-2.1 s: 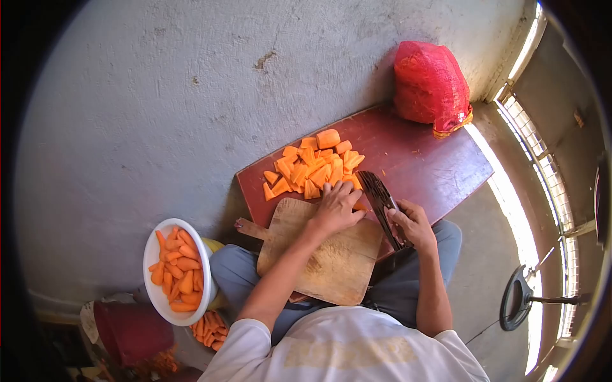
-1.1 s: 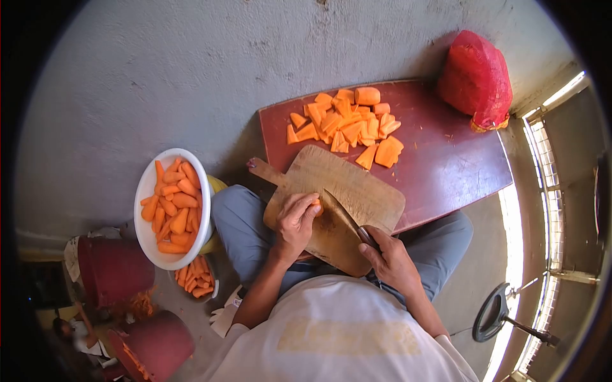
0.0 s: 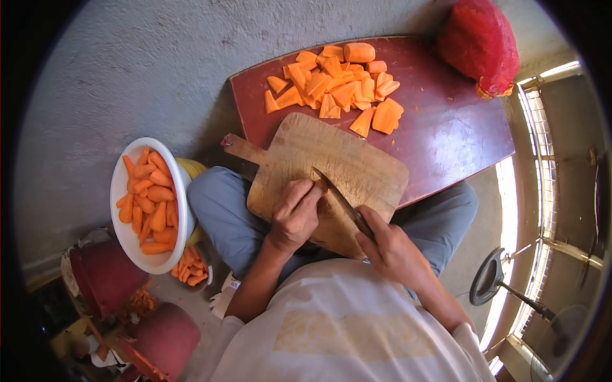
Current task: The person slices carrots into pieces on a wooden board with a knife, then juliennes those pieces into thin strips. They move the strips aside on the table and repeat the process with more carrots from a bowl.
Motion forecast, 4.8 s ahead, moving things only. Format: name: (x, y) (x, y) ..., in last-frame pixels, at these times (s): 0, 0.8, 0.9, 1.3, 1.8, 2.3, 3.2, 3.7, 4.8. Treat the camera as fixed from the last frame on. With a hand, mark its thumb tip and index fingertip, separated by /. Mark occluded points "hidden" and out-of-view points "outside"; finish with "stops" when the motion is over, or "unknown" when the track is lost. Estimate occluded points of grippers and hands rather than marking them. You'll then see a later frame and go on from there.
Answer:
white bowl of peeled carrots: (149, 205) (149, 205) (149, 205) (149, 205) (157, 200) (158, 203) (177, 245) (177, 248) (181, 245)
yellow bucket: (190, 193) (190, 193) (190, 193) (190, 193) (206, 189) (206, 202) hidden hidden hidden
left hand: (313, 193)/(321, 182) (306, 198)/(319, 181) (311, 193)/(318, 180) (274, 212)/(273, 207) (183, 245)/(193, 238) (183, 247)/(195, 233) (180, 291)/(186, 285) (141, 279)/(147, 274) (161, 279)/(169, 278)
right hand: (358, 239)/(357, 211) (361, 239)/(360, 212) (351, 231)/(348, 205) (356, 227)/(353, 203) (358, 225)/(354, 202) (363, 220)/(361, 196) (367, 224)/(363, 198) (368, 229)/(364, 203) (369, 224)/(369, 202)

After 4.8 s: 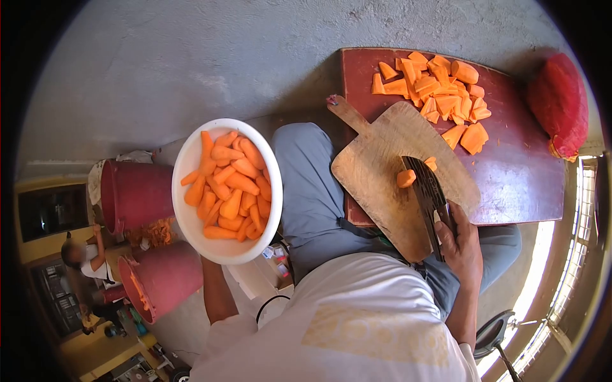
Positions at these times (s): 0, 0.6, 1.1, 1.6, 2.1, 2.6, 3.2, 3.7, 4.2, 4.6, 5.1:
kitchen knife: (429, 197) (435, 202) (435, 207) (434, 207) (435, 204) (436, 213) (434, 206) (428, 203) (429, 201) (424, 202) (426, 194)
small tapered carrot piece: (405, 178) (405, 178) (404, 173) (400, 164) (399, 172) (403, 175) (401, 174) stops
left hand: (195, 215)/(203, 217) (178, 177)/(179, 169) (411, 186)/(414, 167) (409, 182)/(401, 163) (399, 179)/(404, 164) (401, 184)/(409, 174) (401, 181)/(406, 171) (401, 182)/(408, 171) (400, 181)/(406, 170) (398, 180)/(405, 170) (394, 177)/(403, 169)
right hand: (439, 226)/(444, 206) (436, 241)/(448, 207) (433, 243)/(446, 211) (435, 243)/(445, 214) (437, 242)/(446, 212) (437, 254)/(446, 224) (436, 249)/(447, 219) (431, 242)/(439, 216) (434, 246)/(442, 216) (428, 245)/(437, 214) (431, 238)/(439, 212)

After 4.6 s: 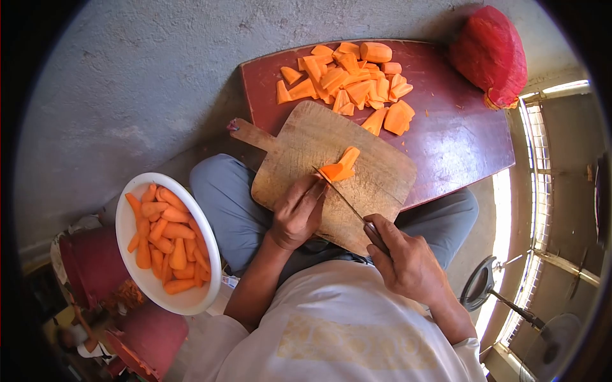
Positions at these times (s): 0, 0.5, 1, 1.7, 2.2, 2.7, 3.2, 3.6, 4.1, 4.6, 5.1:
kitchen knife: (352, 208) (352, 201) (346, 205) (380, 184) (391, 197) (384, 213) (374, 219) (382, 217) (376, 212) (357, 212) (357, 220)
bunch of thin carrot slices: (336, 172) (336, 172) (336, 172) (339, 172) (331, 122) (344, 93) stops
left hand: (322, 190)/(324, 180) (317, 188)/(322, 179) (311, 191)/(323, 180) (331, 186)/(333, 163) (331, 135)/(332, 110) (321, 177)/(327, 140) (331, 110)/(334, 101) (349, 119)/(351, 112) (311, 141)/(310, 138) (315, 189)/(314, 178) (311, 190)/(312, 182)
right hand: (369, 251)/(370, 217) (370, 244)/(371, 214) (364, 250)/(365, 218) (393, 225)/(395, 199) (399, 233)/(398, 213) (399, 251)/(398, 229) (388, 258)/(388, 232) (392, 252)/(391, 228) (389, 248)/(387, 223) (372, 246)/(371, 225) (370, 254)/(369, 233)

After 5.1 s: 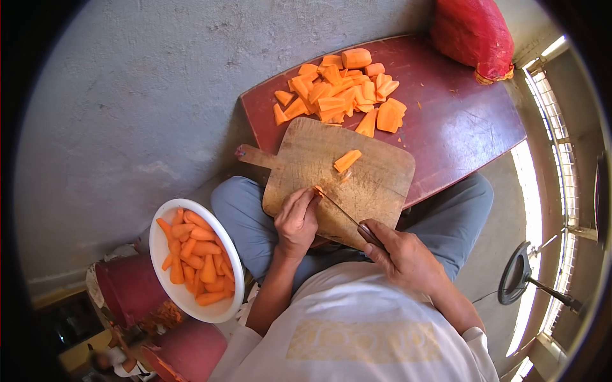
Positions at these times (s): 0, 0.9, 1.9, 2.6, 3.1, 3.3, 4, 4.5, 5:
kitchen knife: (350, 218) (335, 209) (390, 193) (398, 189) (405, 201) (405, 202) (396, 191) (372, 188) (367, 207)
thick carrot chunk: (356, 58) (356, 58) (356, 58) (356, 58) (356, 58) (361, 57) (312, 155) (330, 163) (325, 186)
long carrot slice: (347, 160) (347, 160) (350, 159) (387, 117) (366, 123) stops
left hand: (314, 198)/(311, 189) (309, 200)/(310, 190) (344, 153)/(344, 135) (391, 131)/(392, 112) (380, 99)/(383, 85) (360, 65)/(368, 47) (314, 157)/(309, 128) (337, 178)/(327, 148) (333, 200)/(331, 180)
right hand: (366, 248)/(365, 229) (350, 239)/(356, 226) (402, 227)/(401, 207) (407, 219)/(402, 203) (415, 216)/(408, 213) (417, 216)/(408, 213) (407, 213)/(402, 204) (382, 222)/(382, 201) (387, 251)/(389, 219)

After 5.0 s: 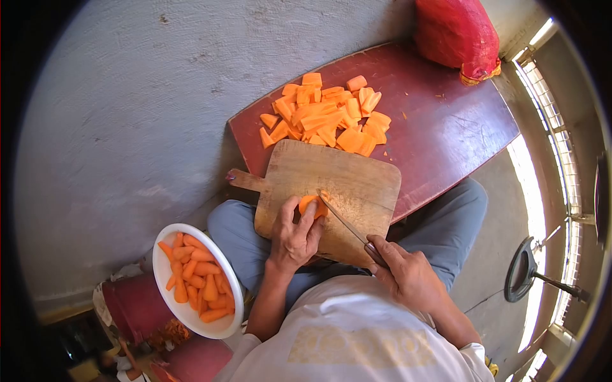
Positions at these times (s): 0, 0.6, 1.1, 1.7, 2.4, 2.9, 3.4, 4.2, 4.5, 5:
kitchen knife: (350, 227) (346, 222) (348, 223) (330, 205) (338, 221) (335, 213) (329, 218) (336, 226) (325, 217) (323, 220)
right hand: (372, 268)/(372, 237) (368, 264)/(368, 237) (370, 262)/(369, 238) (353, 242)/(352, 223) (362, 259)/(363, 238) (357, 249)/(357, 226) (351, 252)/(352, 232) (360, 265)/(361, 241) (346, 252)/(348, 231) (349, 259)/(349, 235)

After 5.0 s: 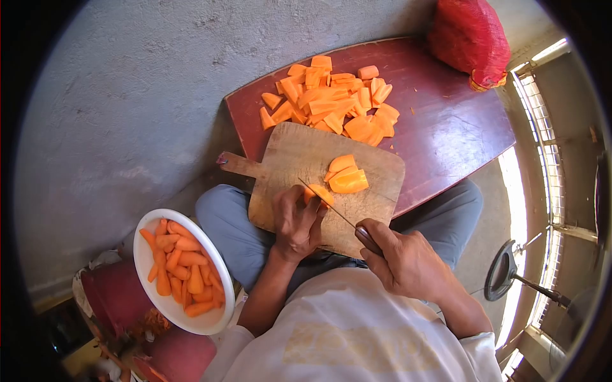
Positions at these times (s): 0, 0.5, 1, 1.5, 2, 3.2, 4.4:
kitchen knife: (338, 213) (326, 197) (336, 217) (323, 199) (330, 211) (318, 198) (315, 201)
left hand: (321, 207)/(321, 191) (322, 210)/(323, 196) (318, 209)/(321, 194) (320, 208)/(315, 199) (315, 207)/(314, 196) (319, 207)/(315, 200) (313, 207)/(311, 201)
right hand: (364, 256)/(365, 230) (347, 233)/(351, 216) (361, 257)/(365, 234) (342, 233)/(348, 214) (359, 252)/(357, 229) (340, 229)/(343, 212) (336, 230)/(335, 208)

